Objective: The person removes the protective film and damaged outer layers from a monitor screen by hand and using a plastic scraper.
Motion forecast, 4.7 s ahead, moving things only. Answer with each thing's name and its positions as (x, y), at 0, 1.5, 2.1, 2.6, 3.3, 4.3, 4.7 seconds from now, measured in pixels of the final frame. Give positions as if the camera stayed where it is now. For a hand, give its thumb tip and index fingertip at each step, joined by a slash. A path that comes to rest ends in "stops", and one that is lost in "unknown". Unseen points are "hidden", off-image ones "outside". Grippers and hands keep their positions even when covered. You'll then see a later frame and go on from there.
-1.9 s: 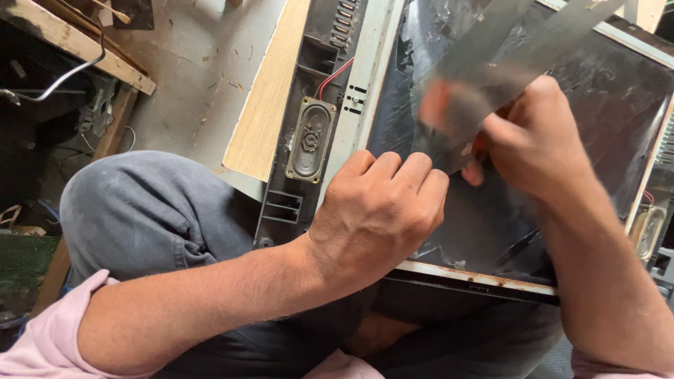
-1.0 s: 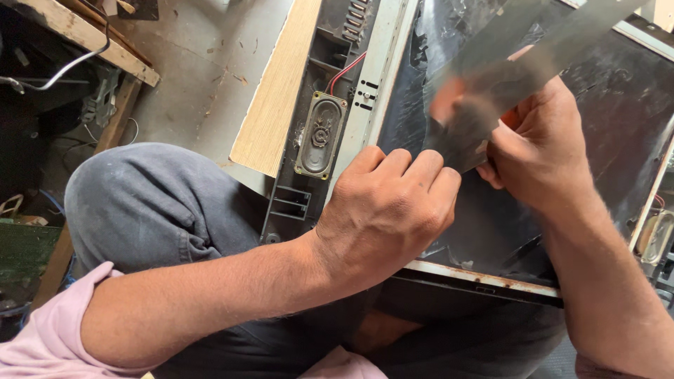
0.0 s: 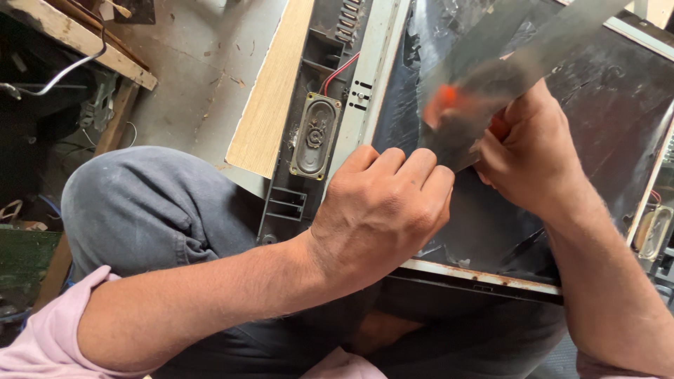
orange plastic scraper: (463, 111) (472, 99) (467, 147) (453, 107) (463, 84) (456, 92) (497, 120)
translucent grey screen film: (503, 65) (504, 65) (478, 65) (504, 72) (505, 67) (506, 62) (503, 60)
right hand: (476, 123)/(475, 76) (472, 114)/(484, 72) (471, 151)/(495, 97) (444, 123)/(453, 96) (459, 99)/(464, 80) (445, 109)/(454, 87) (500, 129)/(495, 96)

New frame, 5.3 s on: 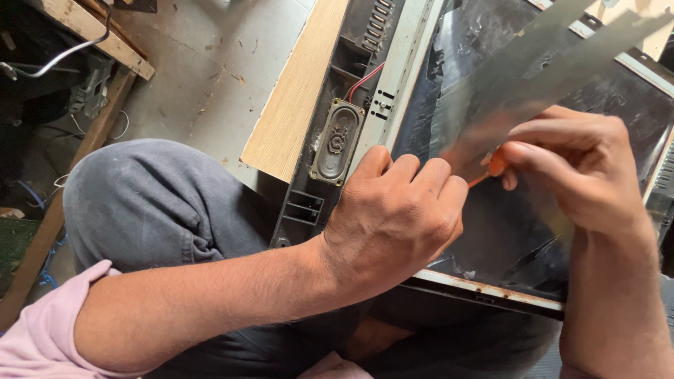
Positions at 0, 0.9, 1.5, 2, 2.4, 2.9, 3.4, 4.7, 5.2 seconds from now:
orange plastic scraper: (493, 164) (484, 172) (459, 123) (469, 129) (452, 148) (457, 135) (453, 118) stops
translucent grey screen film: (521, 79) (523, 82) (523, 88) (525, 84) (523, 93) (525, 85) stops
right hand: (523, 152)/(512, 143) (489, 154)/(482, 147) (470, 102)/(467, 95) (500, 102)/(496, 84) (469, 132)/(465, 124) (471, 107)/(471, 92) (464, 93)/(467, 88) (490, 95)/(495, 81) (456, 117)/(464, 104)

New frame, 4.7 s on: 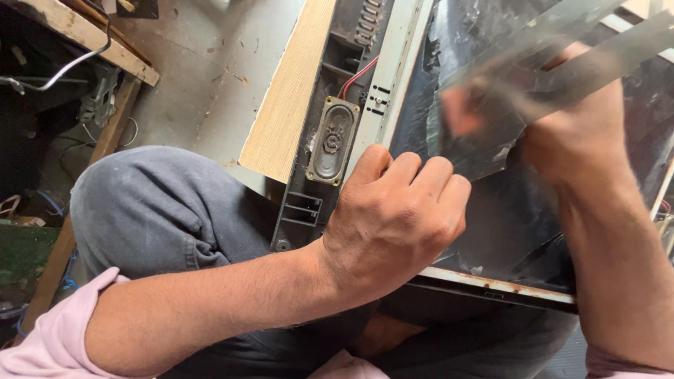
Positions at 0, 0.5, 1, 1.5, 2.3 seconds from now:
orange plastic scraper: (459, 107) (454, 111) (457, 116) (458, 142) (458, 121)
right hand: (493, 89)/(497, 75) (458, 114)/(465, 100) (465, 99)/(468, 92) (470, 119)/(477, 110) (466, 98)/(474, 89)

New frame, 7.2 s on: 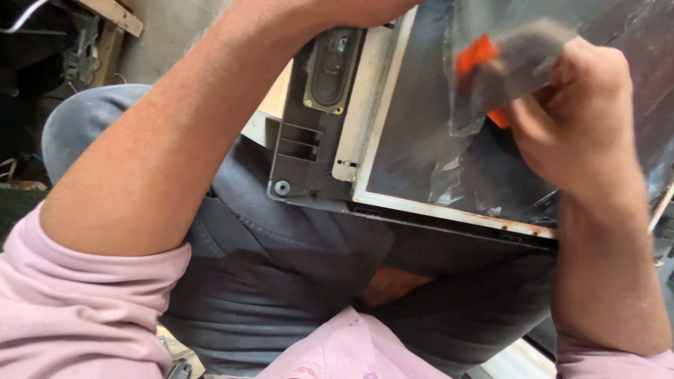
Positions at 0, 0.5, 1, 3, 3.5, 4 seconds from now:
orange plastic scraper: (487, 76) (554, 68) (615, 34) (498, 110) (558, 71) (524, 75)
translucent grey screen film: (505, 47) (496, 47) (519, 26) (499, 42) (472, 68) (458, 63)
right hand: (493, 64)/(483, 67) (553, 58)/(550, 71) (615, 38)/outside (482, 105)/(485, 82) (565, 41)/(532, 46) (532, 52)/(499, 48)

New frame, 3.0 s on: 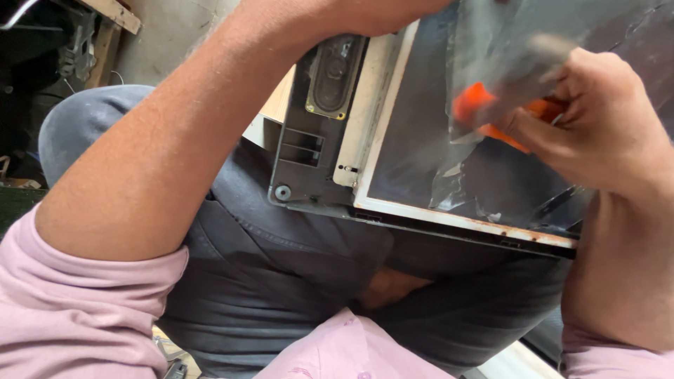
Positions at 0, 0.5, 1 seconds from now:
orange plastic scraper: (503, 116) (564, 77) (531, 80)
translucent grey screen film: (505, 47) (478, 73) (464, 68)
right hand: (488, 110)/(491, 88) (573, 49)/(538, 52) (538, 59)/(505, 53)

